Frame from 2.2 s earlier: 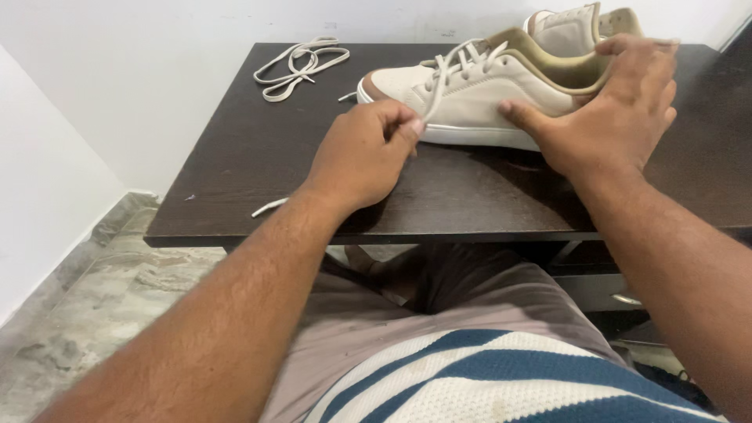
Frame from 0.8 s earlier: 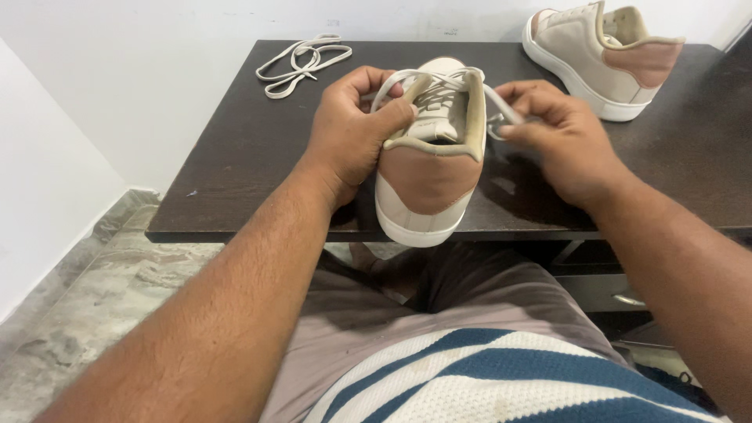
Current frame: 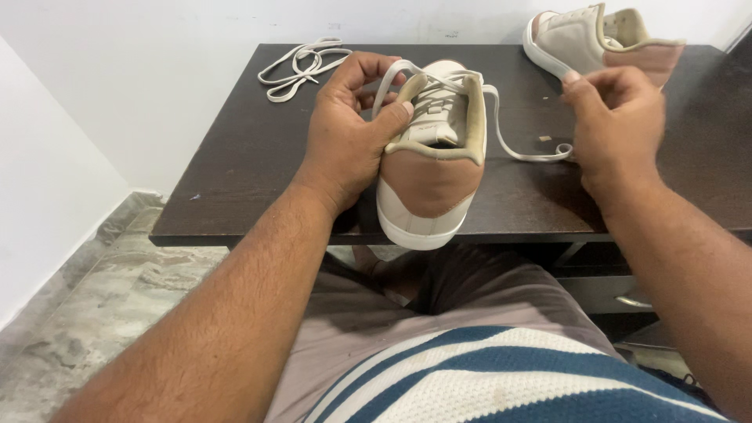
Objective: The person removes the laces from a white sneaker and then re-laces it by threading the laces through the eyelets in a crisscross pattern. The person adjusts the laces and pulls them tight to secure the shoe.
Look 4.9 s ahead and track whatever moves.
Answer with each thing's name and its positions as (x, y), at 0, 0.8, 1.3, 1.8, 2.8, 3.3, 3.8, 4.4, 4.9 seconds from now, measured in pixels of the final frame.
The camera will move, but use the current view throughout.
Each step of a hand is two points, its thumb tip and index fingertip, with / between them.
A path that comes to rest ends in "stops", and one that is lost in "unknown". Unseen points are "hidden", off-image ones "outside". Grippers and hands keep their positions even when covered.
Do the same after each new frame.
white shoelace: (439, 89) (490, 100) (525, 149) (496, 96) (503, 120) (499, 127) (480, 63) (465, 70) (467, 83)
left hand: (410, 110)/(407, 77) (500, 30)/(492, 21) (548, 87)/(535, 100) (393, 51)/(382, 93) (524, 129)/(529, 106) (502, 106)/(474, 117) (431, 23)/(437, 59) (360, 19)/(373, 24) (458, 63)/(454, 53)
right hand: (570, 84)/(576, 86) (505, 124)/(518, 127) (580, 75)/(503, 92) (585, 80)/(566, 113) (500, 135)/(495, 128) (522, 120)/(512, 135) (549, 100)/(535, 118) (539, 98)/(527, 110) (529, 61)/(559, 22)

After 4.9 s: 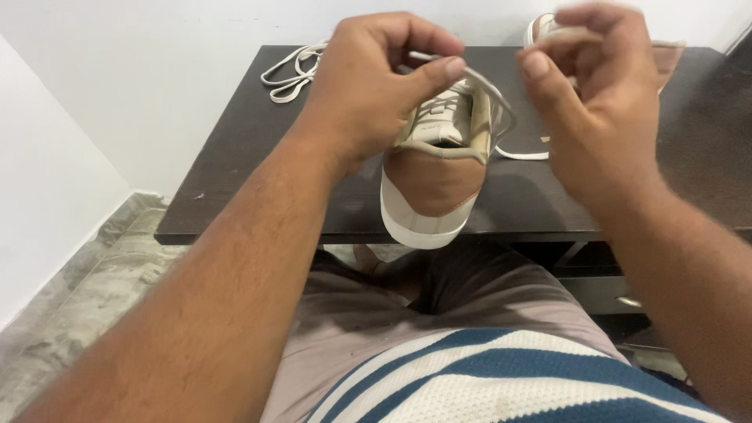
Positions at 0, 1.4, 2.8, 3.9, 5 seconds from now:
white shoelace: (470, 85) (436, 91) (426, 94) (443, 93) (444, 92)
left hand: (461, 65)/(458, 55) (418, 76)/(420, 108) (397, 82)/(419, 99) (395, 78)/(413, 86) (358, 66)/(354, 64)
right hand: (532, 64)/(562, 25) (441, 52)/(433, 69) (431, 79)/(442, 78) (486, 101)/(529, 57) (482, 102)/(490, 64)

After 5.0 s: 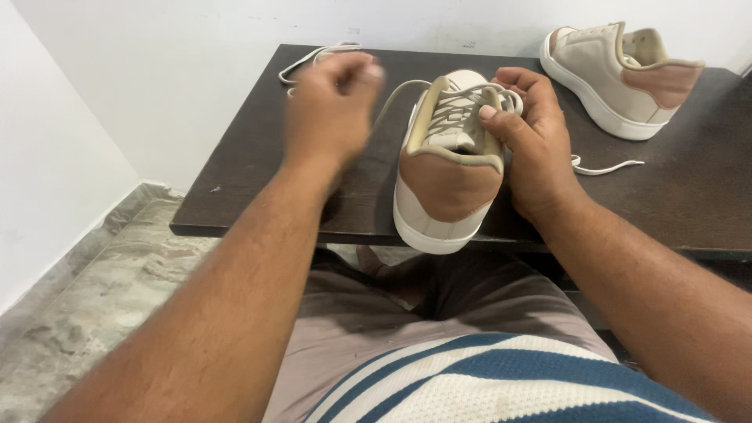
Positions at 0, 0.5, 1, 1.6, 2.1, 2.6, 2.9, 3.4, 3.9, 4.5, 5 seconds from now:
white sneaker with tan heel: (451, 163) (446, 165) (446, 164) (440, 163) (440, 163) (440, 163) (440, 163) (435, 165) (449, 172) (470, 168) (470, 166)
white shoelace: (455, 101) (450, 97) (442, 96) (438, 97) (445, 100) (451, 100) (321, 161) stops
left hand: (371, 72)/(368, 69) (355, 76)/(367, 85) (277, 84)/(293, 91) (266, 84)/(286, 99) (268, 84)/(278, 99) (196, 117)/(187, 122) (274, 105)/(263, 102) (421, 78)/(415, 42) (412, 75)/(407, 33) (455, 112)/(438, 67) (451, 106)/(445, 92)
right hand: (491, 112)/(500, 75) (487, 113)/(490, 81) (485, 110)/(485, 89) (488, 106)/(484, 118) (573, 143)/(570, 154) (696, 153)/(694, 153) (639, 148)/(650, 131) (443, 131)/(452, 92) (447, 104)/(455, 73) (474, 123)/(487, 74) (482, 105)/(479, 80)

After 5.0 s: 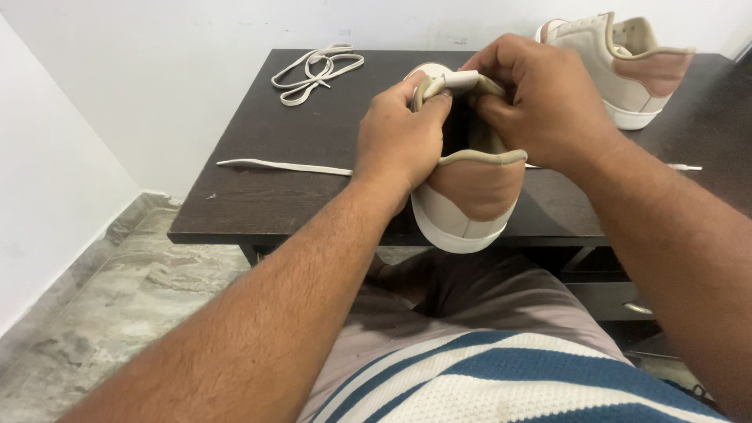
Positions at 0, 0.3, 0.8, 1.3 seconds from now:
white shoelace: (317, 169) (317, 169) (315, 167) (396, 89)
left hand: (444, 103)/(438, 88) (438, 95)/(424, 96) (400, 93)/(409, 122) (376, 94)/(343, 96)
right hand: (475, 100)/(472, 75) (484, 88)/(482, 79) (510, 104)/(502, 118) (532, 100)/(548, 90)

